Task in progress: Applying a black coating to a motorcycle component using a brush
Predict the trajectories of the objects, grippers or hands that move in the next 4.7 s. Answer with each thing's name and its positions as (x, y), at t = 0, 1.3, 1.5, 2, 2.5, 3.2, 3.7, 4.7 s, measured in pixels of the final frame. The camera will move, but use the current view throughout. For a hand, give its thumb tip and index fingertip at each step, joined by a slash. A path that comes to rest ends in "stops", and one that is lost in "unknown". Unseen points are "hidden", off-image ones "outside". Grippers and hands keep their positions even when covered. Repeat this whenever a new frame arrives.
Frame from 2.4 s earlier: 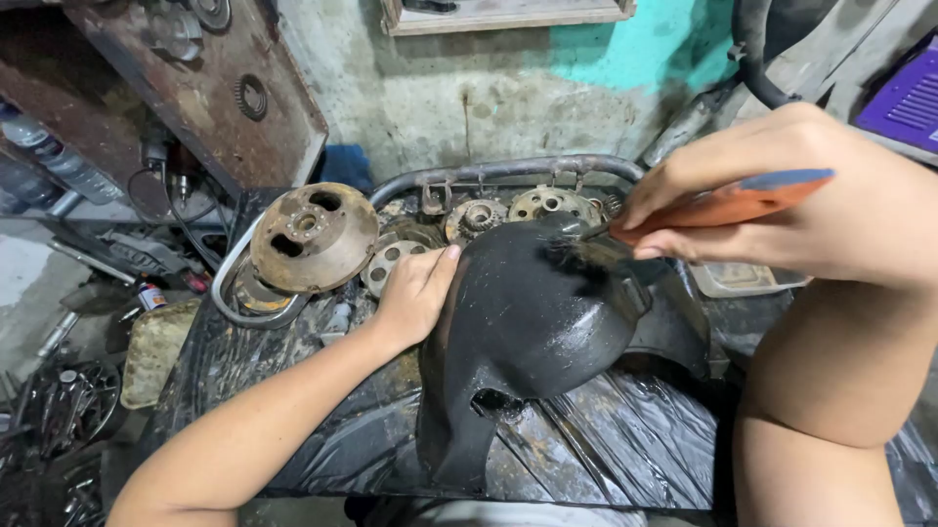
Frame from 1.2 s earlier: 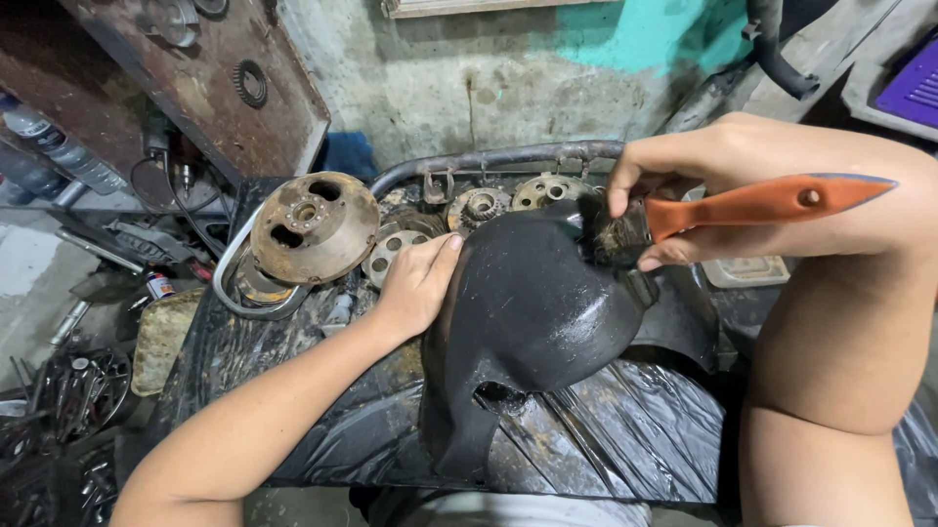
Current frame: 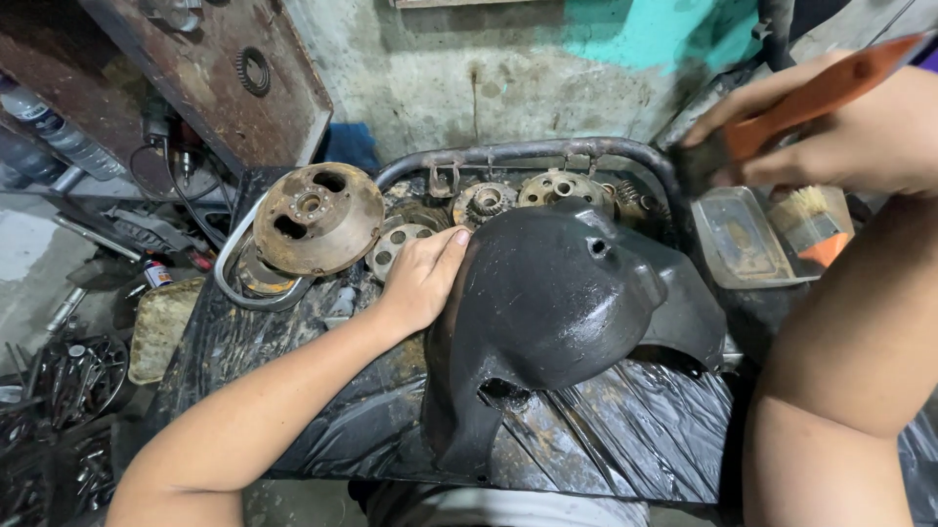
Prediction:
orange-handled paintbrush with blue tip: (784, 117) (793, 134) (787, 136) (781, 132) (783, 133) (806, 103) (778, 252) (750, 296)
left hand: (463, 234)/(454, 270) (462, 236)/(449, 277) (462, 237)/(447, 277) (462, 238)/(446, 281) (462, 238)/(442, 282) (461, 233)/(451, 186) (489, 518)/(550, 428) (487, 506)/(528, 425)
right hand: (729, 190)/(694, 146) (775, 179)/(751, 165) (771, 179)/(749, 176) (755, 173)/(739, 169) (769, 181)/(747, 180) (727, 141)/(708, 118) (706, 300)/(661, 279) (668, 362)/(621, 344)

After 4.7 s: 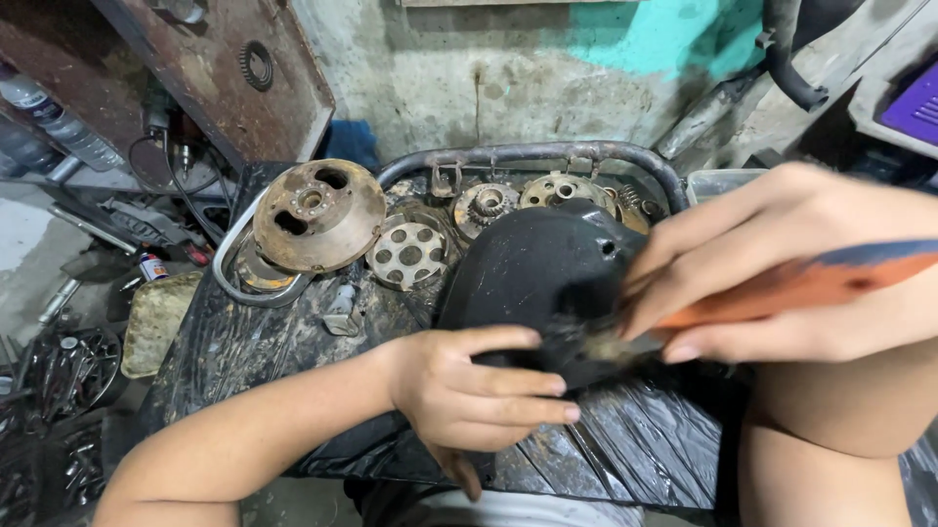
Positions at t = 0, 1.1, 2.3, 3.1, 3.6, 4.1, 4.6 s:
orange-handled paintbrush with blue tip: (755, 297) (549, 167) (721, 135) (709, 150) (728, 178) (803, 202) (787, 225)
black domed motorcycle engine cover: (542, 293) (547, 315) (566, 300) (569, 301) (572, 300) (573, 301) (571, 277)
left hand: (487, 504)/(528, 424) (517, 504)/(518, 434) (516, 501)/(515, 432) (524, 468)/(525, 429) (521, 459)/(528, 424) outside/(575, 426) (455, 444)/(520, 375)
right hand: (672, 362)/(624, 344) (523, 169)/(554, 188) (675, 159)/(699, 172) (670, 190)/(678, 189) (669, 226)/(669, 219) (755, 249)/(740, 224) (744, 273)/(731, 264)

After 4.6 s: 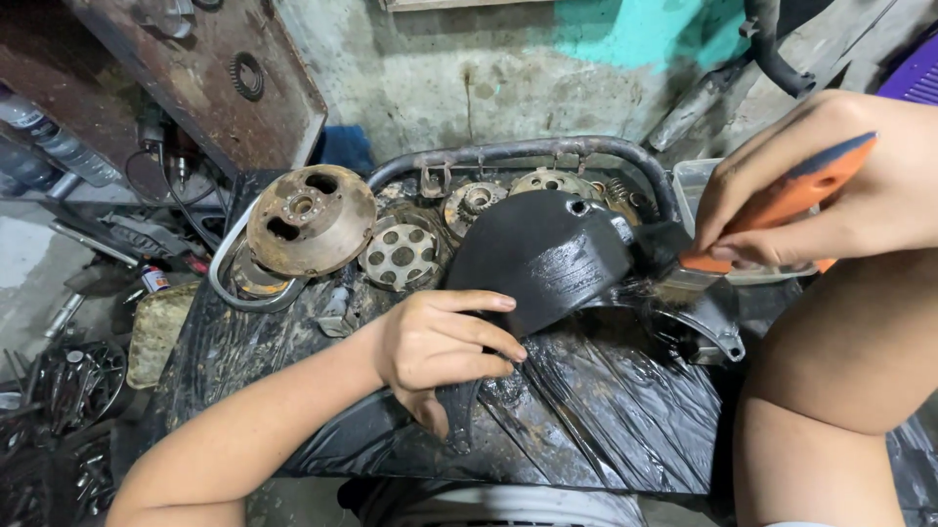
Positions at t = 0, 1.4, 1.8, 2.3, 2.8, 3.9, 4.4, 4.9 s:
orange-handled paintbrush with blue tip: (759, 212) (767, 157) (767, 175) (742, 271) (751, 187) (570, 328) (545, 334) (741, 219)
black domed motorcycle engine cover: (554, 271) (542, 226) (545, 281) (548, 279) (564, 290) (543, 256) (546, 248) (562, 279)
left hand: (442, 437)/(509, 369) (360, 319)/(456, 330) (468, 477)/(473, 387) (500, 391)/(522, 364) (534, 360)/(549, 270) (526, 395)/(491, 232) (530, 390)/(498, 245) (522, 335)/(536, 257)
right hand: (720, 261)/(709, 253) (747, 187)/(717, 173) (767, 196)/(729, 181) (698, 332)/(646, 314) (703, 226)/(669, 208) (548, 354)/(521, 350) (516, 357)/(503, 354) (669, 236)/(668, 232)

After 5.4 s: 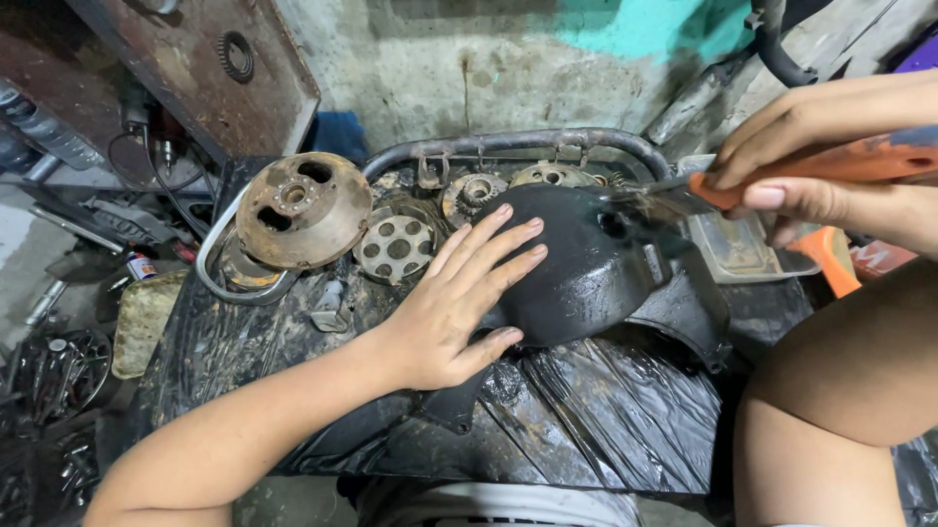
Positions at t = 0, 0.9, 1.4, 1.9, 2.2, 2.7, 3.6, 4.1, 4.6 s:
orange-handled paintbrush with blue tip: (784, 176) (745, 159) (735, 171) (728, 155) (735, 170) (738, 168) (780, 212) (647, 157) (549, 299)
black domed motorcycle engine cover: (569, 275) (568, 274) (569, 276) (568, 275) (567, 276) (556, 274) (549, 288) (522, 298) (514, 274)
left hand: (521, 334)/(541, 254) (521, 337)/(543, 254) (520, 338)/(542, 255) (521, 338)/(543, 256) (520, 340)/(543, 256) (518, 351)/(510, 229) (489, 357)/(476, 194) (461, 259)/(476, 208) (460, 249)/(474, 208)
right hand: (750, 197)/(720, 197) (674, 200)/(673, 185) (676, 234)/(629, 203) (672, 195)/(681, 167) (681, 228)/(652, 196) (668, 219)/(649, 183) (699, 273)/(661, 194) (595, 239)/(578, 212) (552, 290)/(521, 287)

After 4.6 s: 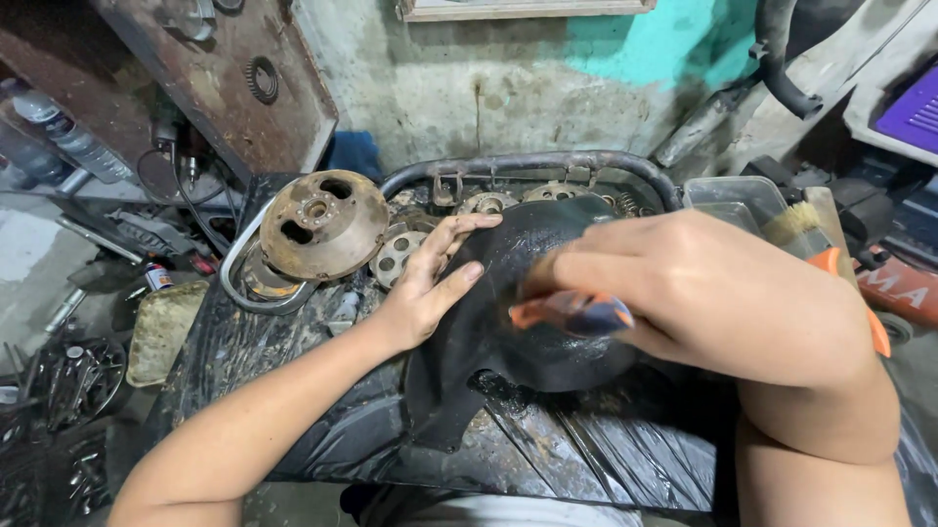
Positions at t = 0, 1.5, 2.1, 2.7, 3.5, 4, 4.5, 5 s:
orange-handled paintbrush with blue tip: (564, 312) (640, 273) (662, 368) (621, 218) (729, 253) (683, 187) (670, 155) (715, 176)
black domed motorcycle engine cover: (528, 290) (538, 301) stops
left hand: (477, 266)/(490, 227) (485, 292)/(489, 220) (483, 295)/(481, 220) (483, 301)/(479, 225) (478, 302)/(462, 230) stops
right hand: (568, 304)/(538, 300) (631, 299)/(611, 267) (644, 374)/(630, 381) (598, 275)/(557, 256) (708, 293)/(675, 312) (670, 249)/(630, 227) (644, 200)/(620, 180) (719, 218)/(670, 221)

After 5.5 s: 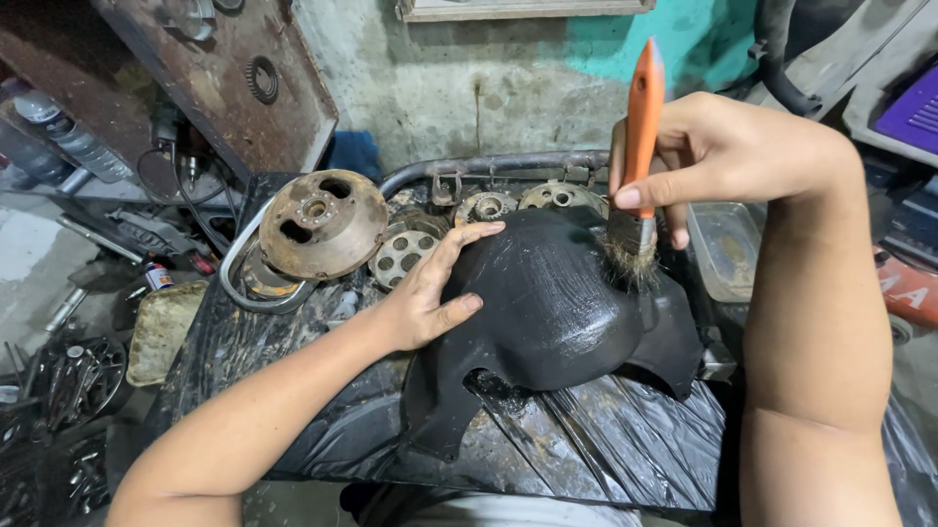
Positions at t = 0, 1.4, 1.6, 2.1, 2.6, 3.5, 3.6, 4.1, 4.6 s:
orange-handled paintbrush with blue tip: (639, 164) (714, 227) (704, 248) (709, 189) (689, 273) (688, 281) (672, 281) (563, 359) (520, 371)
black domed motorcycle engine cover: (539, 303) (543, 301) (542, 299) (544, 295) (540, 295) (540, 295) (538, 295) (524, 288) (522, 281)
left hand: (477, 300)/(469, 227) (476, 284)/(476, 212) (476, 279)/(480, 210) (479, 269)/(495, 213) (484, 271)/(503, 216) (483, 271)/(502, 215) (482, 271)/(501, 215) (477, 273)/(497, 217) (476, 272)/(482, 211)
right hand: (627, 208)/(617, 203) (701, 290)/(668, 285) (690, 307)/(661, 310) (701, 242)/(665, 222) (675, 336)/(629, 329) (669, 344)/(633, 336) (649, 340)/(611, 331) (537, 391)/(542, 364) (502, 411)/(517, 385)

